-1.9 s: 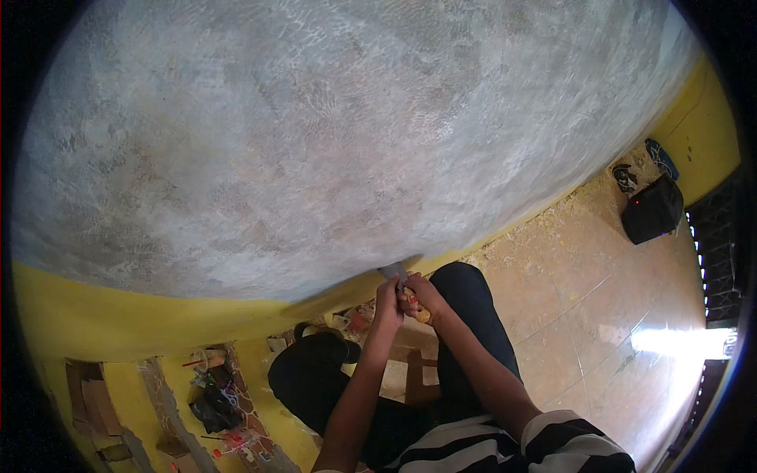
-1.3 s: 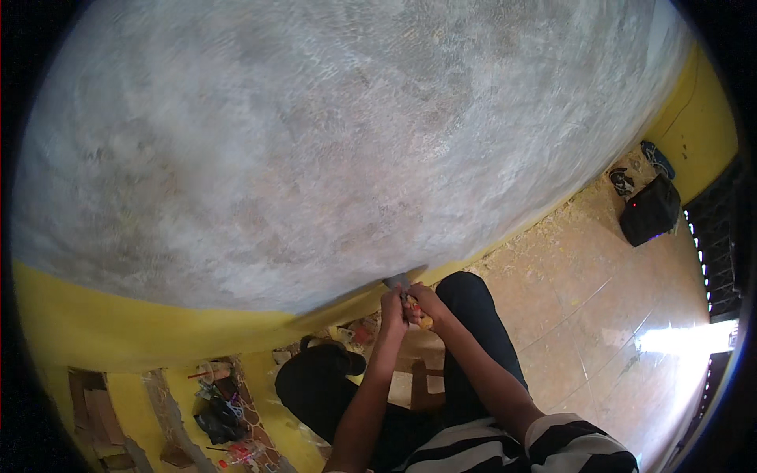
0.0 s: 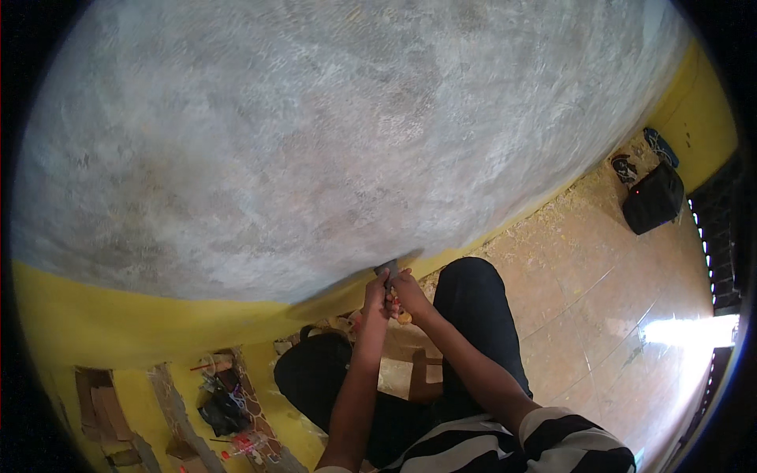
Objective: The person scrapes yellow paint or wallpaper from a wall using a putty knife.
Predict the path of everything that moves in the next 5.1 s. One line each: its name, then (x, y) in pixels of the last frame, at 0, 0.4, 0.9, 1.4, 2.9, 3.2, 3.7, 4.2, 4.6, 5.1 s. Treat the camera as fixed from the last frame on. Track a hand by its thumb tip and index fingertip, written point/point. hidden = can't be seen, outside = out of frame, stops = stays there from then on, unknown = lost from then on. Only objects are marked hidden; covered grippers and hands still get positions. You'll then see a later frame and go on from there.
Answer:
putty knife with yellow handle: (392, 284) (393, 284) (397, 287) (406, 277) (424, 270) (417, 273) (421, 274) (412, 274) stops
left hand: (385, 266)/(395, 283) (391, 268)/(408, 276) (392, 263)/(403, 278) (399, 263)/(409, 277) (417, 261)/(423, 268) (413, 267)/(423, 269) (414, 265)/(422, 274) (409, 265)/(409, 276) stops
right hand: (393, 278)/(390, 287) (393, 280)/(390, 288) (393, 278)/(394, 284) (407, 272)/(407, 280) (421, 262)/(419, 272) (416, 269)/(412, 276) (420, 267)/(416, 275) (413, 268)/(410, 277) stops

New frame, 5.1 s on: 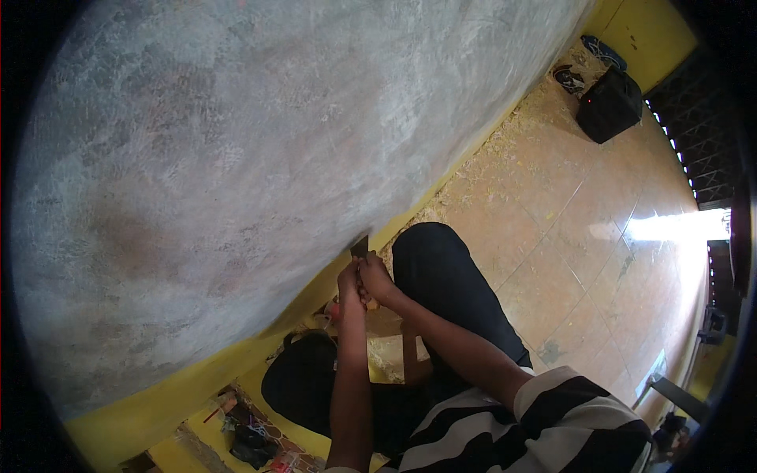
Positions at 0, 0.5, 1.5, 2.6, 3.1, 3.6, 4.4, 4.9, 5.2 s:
left hand: (353, 256)/(359, 274) (357, 252)/(362, 268) (356, 248)/(365, 258) (355, 256)/(362, 270) (359, 253)/(368, 261) (358, 253)/(363, 266) (365, 247)/(369, 260) (360, 250)/(366, 262) (358, 251)/(368, 257)
right hand: (360, 261)/(363, 267) (364, 256)/(366, 264) (366, 248)/(366, 256) (360, 258)/(362, 265) (363, 253)/(361, 260) (365, 251)/(364, 260) (372, 246)/(371, 254) (366, 253)/(364, 260) (366, 251)/(364, 260)

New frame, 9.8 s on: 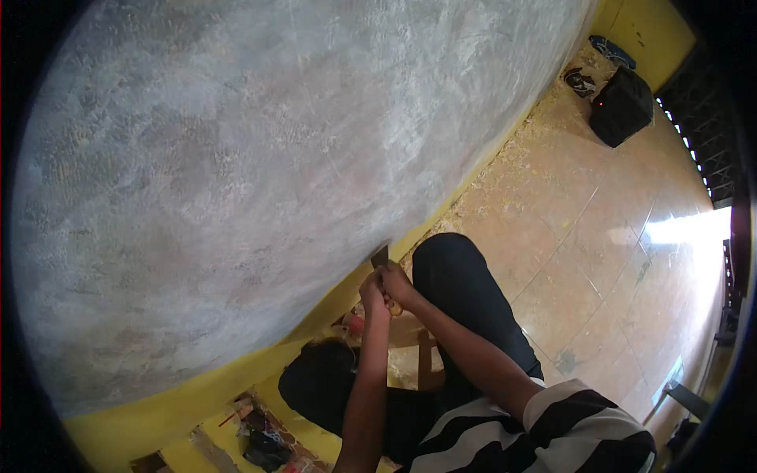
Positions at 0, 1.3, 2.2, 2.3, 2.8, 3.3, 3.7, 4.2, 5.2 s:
right hand: (379, 268)/(379, 276) (384, 263)/(385, 271) (386, 262)/(385, 271) (384, 265)/(383, 274) (386, 263)/(384, 271) (384, 263)/(383, 271) (387, 261)/(386, 271) (386, 262)/(384, 272) (391, 256)/(389, 267)

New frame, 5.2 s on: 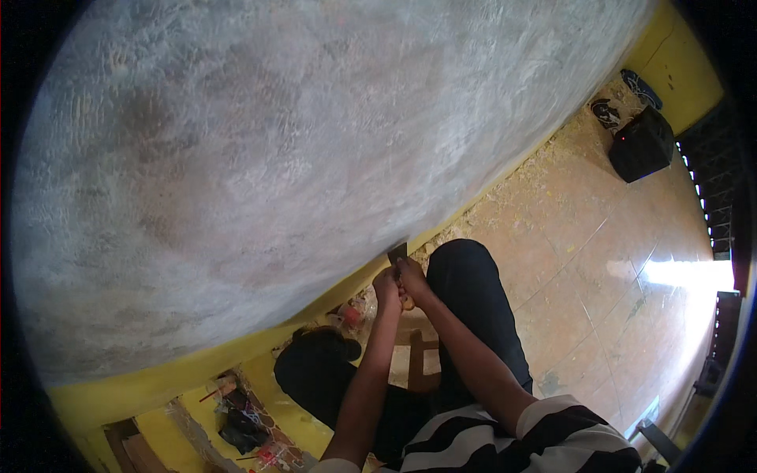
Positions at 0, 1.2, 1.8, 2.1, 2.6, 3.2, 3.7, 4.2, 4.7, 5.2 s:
putty knife with yellow handle: (400, 268) (400, 270) (392, 275) (399, 282) (385, 313) (356, 328) (353, 309) (357, 309) (356, 304) (358, 302)
left hand: (392, 267)/(394, 277) (394, 266)/(396, 274) (386, 270)/(391, 276) (385, 279)/(392, 279) (369, 294)/(375, 294) (349, 319)/(358, 326) (342, 300)/(347, 311) (348, 304)/(349, 311) (348, 299)/(349, 304) (349, 295)/(351, 301)
right hand: (399, 260)/(395, 269) (400, 259)/(396, 270) (390, 263)/(388, 269) (395, 267)/(391, 278) (383, 312)/(382, 320) (355, 325)/(351, 336) (353, 295)/(354, 306) (355, 297)/(355, 309) (354, 293)/(354, 303) (357, 289)/(357, 299)

